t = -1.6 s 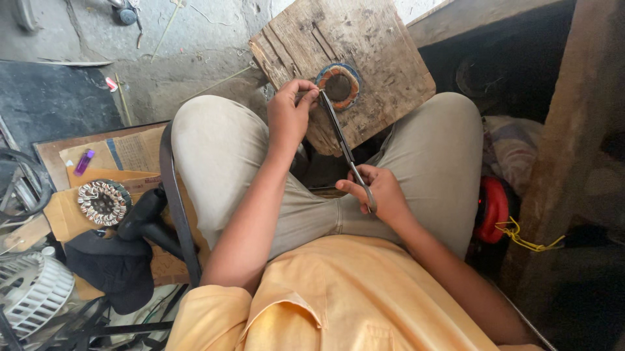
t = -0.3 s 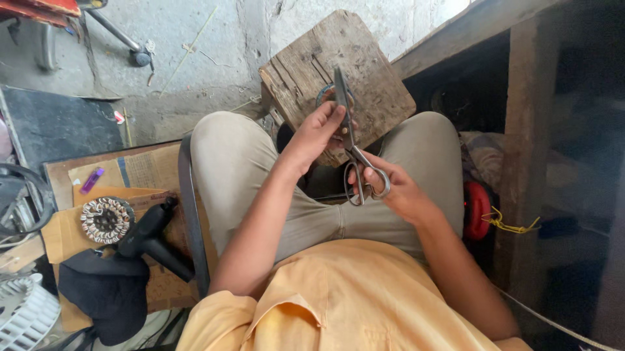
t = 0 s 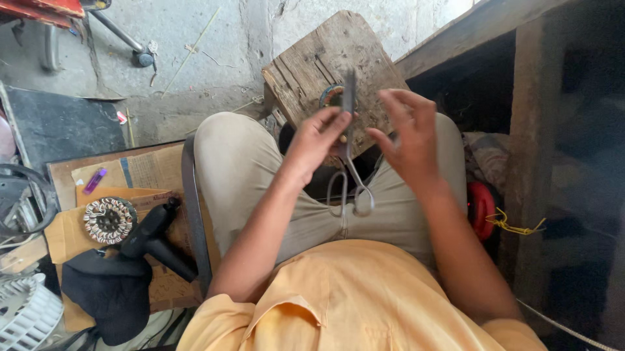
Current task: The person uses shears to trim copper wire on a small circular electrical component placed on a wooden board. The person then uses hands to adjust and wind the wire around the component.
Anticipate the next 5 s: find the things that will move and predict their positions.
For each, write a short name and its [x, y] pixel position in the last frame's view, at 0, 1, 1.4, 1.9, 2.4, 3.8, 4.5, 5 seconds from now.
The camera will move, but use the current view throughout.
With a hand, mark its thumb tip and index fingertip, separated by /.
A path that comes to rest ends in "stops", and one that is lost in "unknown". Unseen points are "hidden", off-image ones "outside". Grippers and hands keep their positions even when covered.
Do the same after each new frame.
large metal shears: [348, 148] [382, 105] [391, 101] [410, 84] [378, 92] [350, 52] [357, 58] [343, 56]
left hand: [344, 115]/[351, 117] [347, 103]/[347, 96] [328, 96]/[334, 98] [348, 107]/[340, 85] [323, 107]/[317, 104] [351, 116]/[326, 81] stops
right hand: [374, 132]/[383, 99] [362, 107]/[350, 97] [361, 103]/[357, 96] [387, 86]/[389, 80] [355, 94]/[348, 93] [339, 53]/[339, 60] [343, 66]/[341, 73] [332, 66]/[333, 70]

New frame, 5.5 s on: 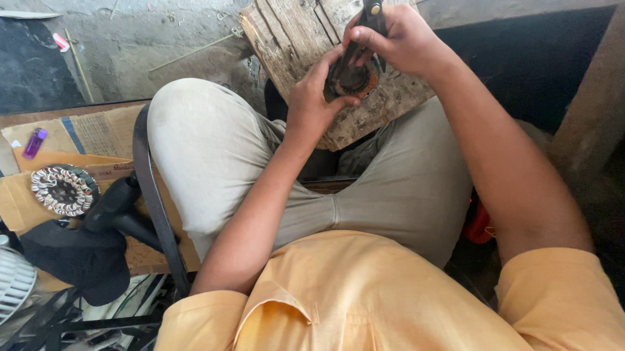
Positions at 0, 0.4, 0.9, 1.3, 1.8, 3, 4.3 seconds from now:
large metal shears: [371, 17] [375, 23] [373, 25] [370, 24] [343, 23] [353, 31] [470, 98]
left hand: [362, 103]/[340, 49] [362, 104]/[340, 50] [361, 104]/[339, 49] [361, 104]/[339, 50] [362, 104]/[337, 56] [363, 104]/[337, 52] [342, 80]/[336, 75]
right hand: [353, 33]/[350, 38] [353, 42]/[353, 43] [354, 41]/[352, 41] [350, 41]/[349, 41] [330, 27]/[335, 35] [340, 39]/[341, 52] [416, 90]/[408, 73]

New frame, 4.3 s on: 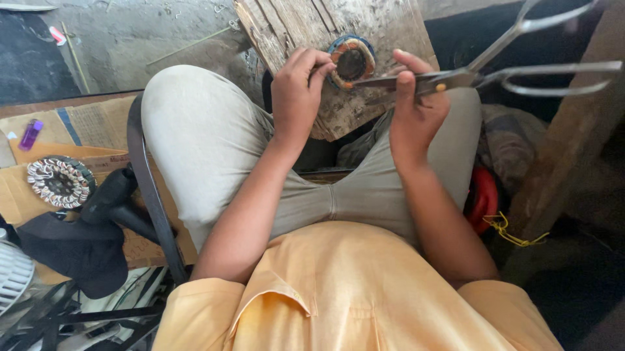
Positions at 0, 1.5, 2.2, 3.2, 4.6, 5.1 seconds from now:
large metal shears: [459, 80] [367, 130] [361, 128] [365, 97] [373, 91] [353, 152]
left hand: [333, 66]/[326, 61] outside outside outside [356, 96]/[351, 91] [344, 77]/[343, 67]
right hand: [405, 72]/[398, 57] [355, 101]/[361, 97] [348, 102]/[355, 97] [351, 97]/[357, 94] [363, 148]/[367, 130] [390, 188]/[353, 199]

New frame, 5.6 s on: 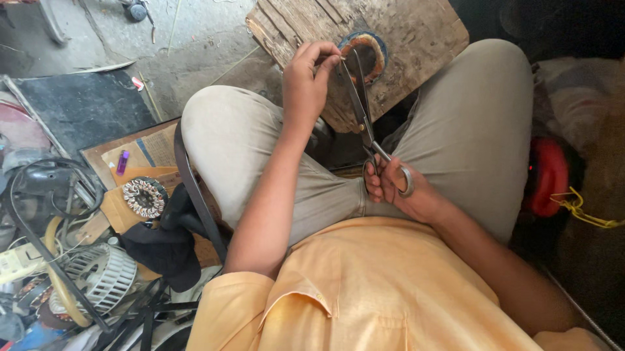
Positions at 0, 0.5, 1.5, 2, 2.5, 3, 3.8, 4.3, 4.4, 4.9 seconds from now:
large metal shears: [365, 129] [357, 134] [357, 121] [358, 110] [357, 108] [372, 94] [371, 91] [381, 103] [381, 103] [375, 104]
copper-wound stator ring with blue rim: [362, 59] [362, 59] [362, 59] [362, 59] [362, 59] [356, 15] [367, 24] [360, 12] stops
left hand: [337, 57]/[334, 51] [334, 61]/[333, 55] [326, 48]/[325, 45] [302, 8]/outside [315, 45]/outside [367, 53]/outside [376, 49]/outside [372, 41]/outside stops
right hand: [396, 158]/[372, 174] [353, 162]/[359, 174] [342, 154]/[368, 153] [356, 142]/[365, 151] [379, 132]/[371, 154] [413, 116]/[394, 149] [365, 127]/[375, 135] [425, 124]/[403, 152] [427, 124]/[403, 153] [416, 128]/[399, 155]

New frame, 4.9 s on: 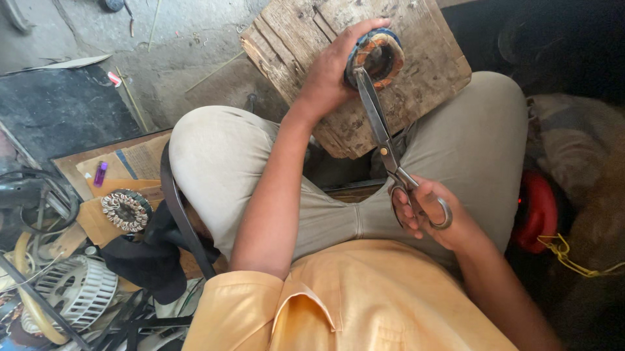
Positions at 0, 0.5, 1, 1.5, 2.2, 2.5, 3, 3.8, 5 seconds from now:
large metal shears: [386, 151] [387, 146] [381, 141] [376, 146] [366, 140] [368, 139] [369, 134] [371, 130] [378, 124]
copper-wound stator ring with blue rim: [376, 59] [375, 61] [370, 59] [358, 61] stops
left hand: [386, 85]/[379, 23] [384, 86]/[378, 25] [380, 81]/[374, 18] [341, 69]/[336, 55] [333, 65]/[331, 60] [333, 65]/[328, 63] [333, 65]/[328, 63] [331, 63]/[326, 61] [332, 81]/[324, 60]
right hand: [430, 186]/[406, 203] [409, 183]/[402, 197] [395, 181]/[394, 190] [398, 186]/[388, 194] [370, 171]/[373, 184] [409, 154]/[385, 184] [349, 170]/[384, 172] [347, 169]/[383, 167] [381, 158]/[372, 167]

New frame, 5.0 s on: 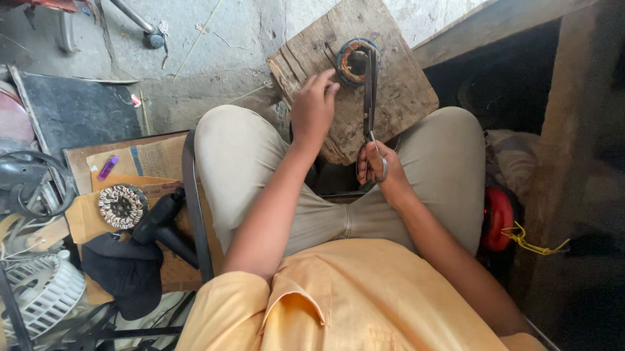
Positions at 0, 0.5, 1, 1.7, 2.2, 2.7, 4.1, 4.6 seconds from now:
left hand: [336, 83]/[331, 68] [338, 75]/[331, 71] [324, 79]/[323, 82] [350, 72]/[346, 66] [341, 46]/[336, 51] [346, 65]/[347, 57] [326, 61]/[325, 56] [332, 68]/[328, 65]
right hand: [372, 143]/[364, 159] [362, 147]/[359, 162] [364, 144]/[359, 162] [363, 146]/[359, 161] [360, 150]/[359, 160] [400, 132]/[378, 163] [381, 143]/[368, 166] [379, 143]/[368, 165]

